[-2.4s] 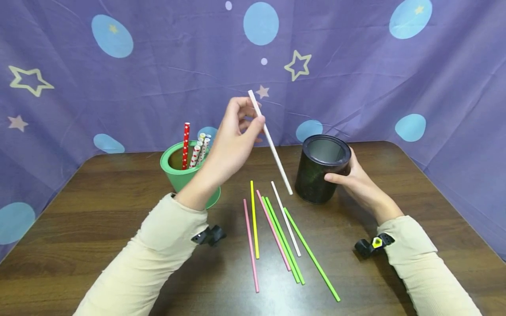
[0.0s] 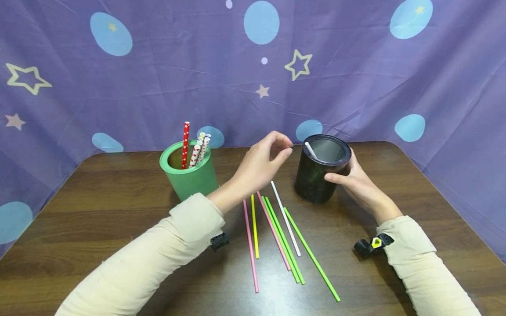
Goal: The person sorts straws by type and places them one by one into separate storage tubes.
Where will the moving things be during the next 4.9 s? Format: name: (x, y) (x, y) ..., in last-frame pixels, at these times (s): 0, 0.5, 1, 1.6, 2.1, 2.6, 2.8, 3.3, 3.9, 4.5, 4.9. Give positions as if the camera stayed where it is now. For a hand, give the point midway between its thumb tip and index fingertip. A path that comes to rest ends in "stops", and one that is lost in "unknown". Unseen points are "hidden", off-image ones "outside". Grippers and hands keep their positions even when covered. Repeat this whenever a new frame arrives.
pink straw: (251, 245) (251, 245) (251, 245) (250, 245) (249, 244) (219, 240) (221, 241) (219, 239) (227, 229) (242, 199) (248, 172)
left hand: (284, 148) (256, 173) (243, 197) (239, 204) (239, 204) (234, 204) (233, 202) (233, 202) (237, 188) (241, 155) (238, 135)

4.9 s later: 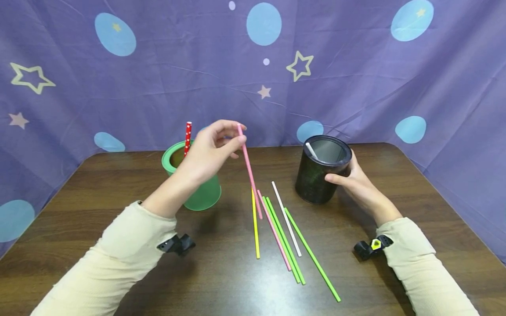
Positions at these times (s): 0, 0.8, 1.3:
pink straw: (250, 171) (276, 129) (298, 128)
left hand: (240, 135) (246, 107) (277, 110)

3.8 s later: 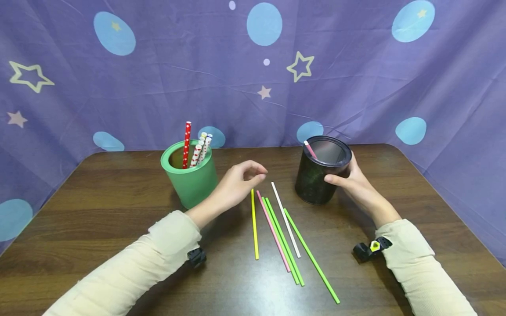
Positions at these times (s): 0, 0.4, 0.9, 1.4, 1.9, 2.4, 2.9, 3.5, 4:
yellow straw: (255, 220) (255, 220) (254, 220) (241, 217) (242, 217) (240, 214) (249, 196) (260, 158) (265, 136)
left hand: (260, 175) (253, 187) (248, 191) (244, 190) (244, 195) (244, 188) (246, 172) (251, 143) (249, 124)

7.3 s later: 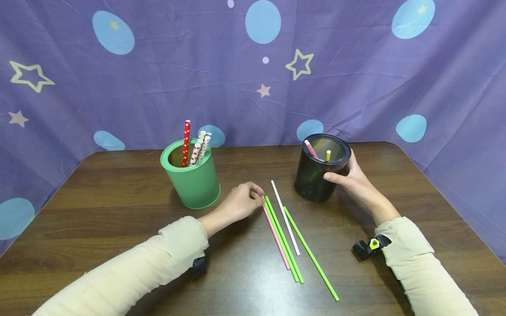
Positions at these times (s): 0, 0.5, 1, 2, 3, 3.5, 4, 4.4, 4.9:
pink straw: (274, 229) (273, 228) (273, 230) (235, 229) (257, 176) (275, 147) (287, 134) (288, 118) (303, 131)
left hand: (257, 198) (254, 192) (251, 199) (246, 193) (257, 140) (262, 118) (270, 106) (266, 95) (285, 112)

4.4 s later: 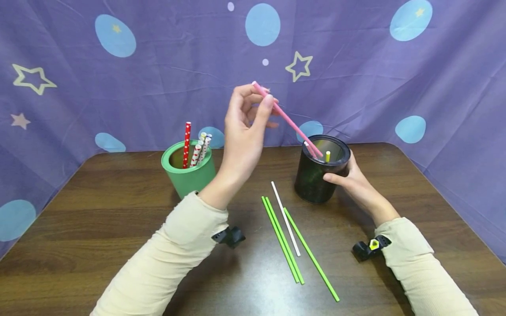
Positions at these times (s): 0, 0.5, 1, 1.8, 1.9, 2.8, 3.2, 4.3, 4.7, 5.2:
pink straw: (288, 119) (303, 132) (306, 143) (332, 154) stops
green straw: (280, 240) (280, 240) (280, 240) (280, 240) (280, 240) (280, 240) (280, 239) (259, 231) (225, 221) (232, 217)
left hand: (266, 97) (285, 113) (289, 123) (277, 146) (274, 152) (260, 199) (259, 201) (242, 203) (239, 199) (241, 182)

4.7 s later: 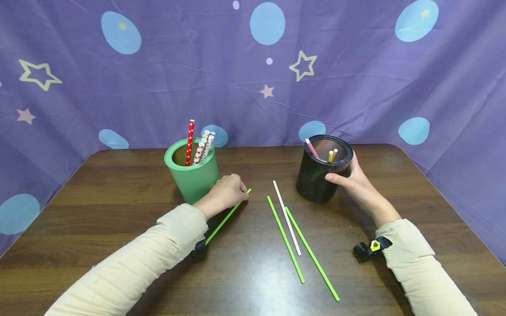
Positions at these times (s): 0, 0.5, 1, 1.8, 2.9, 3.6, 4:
green straw: (226, 219) (234, 215) (246, 193) (272, 150) (294, 139) (311, 149) (341, 154)
left hand: (241, 197) (243, 180) (251, 158) (254, 124) (270, 125) (290, 135) (285, 144)

